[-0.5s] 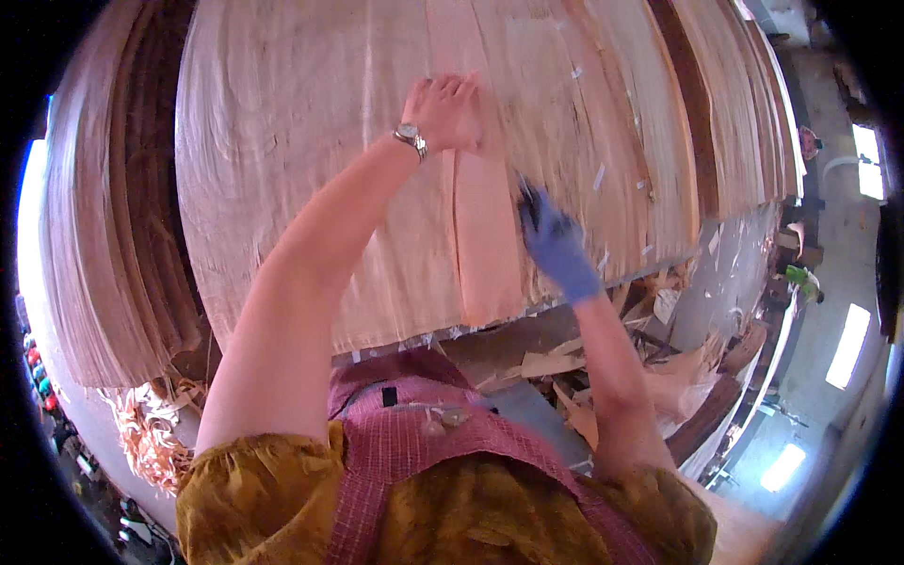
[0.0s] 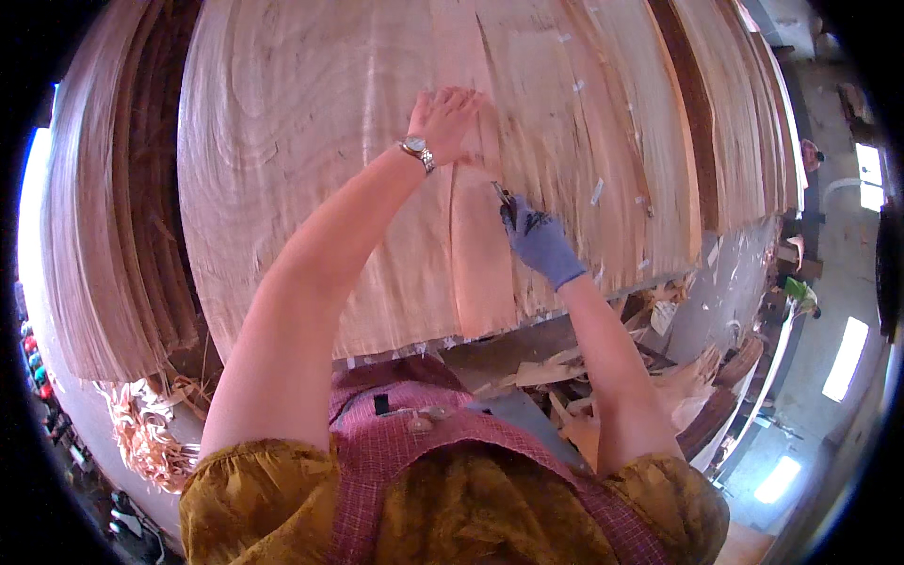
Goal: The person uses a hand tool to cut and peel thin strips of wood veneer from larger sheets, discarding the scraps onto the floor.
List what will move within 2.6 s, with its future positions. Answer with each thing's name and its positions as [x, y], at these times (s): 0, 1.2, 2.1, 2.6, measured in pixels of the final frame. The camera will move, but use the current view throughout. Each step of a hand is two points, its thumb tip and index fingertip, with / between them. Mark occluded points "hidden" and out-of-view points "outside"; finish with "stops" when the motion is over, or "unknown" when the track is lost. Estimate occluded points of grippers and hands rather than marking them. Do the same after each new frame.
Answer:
small dark cutting knife: [504, 201] [476, 78] [663, 133] [657, 191]
long pinkish veneer strip: [468, 141] [460, 92] [634, 129] [626, 157]
left hand: [472, 158]/[482, 94] [481, 214]/[493, 197] [468, 193]/[478, 183] [488, 186]/[486, 176]
right hand: [506, 213]/[514, 195] [467, 79]/[493, 69] [652, 139]/[639, 121] [646, 193]/[643, 181]

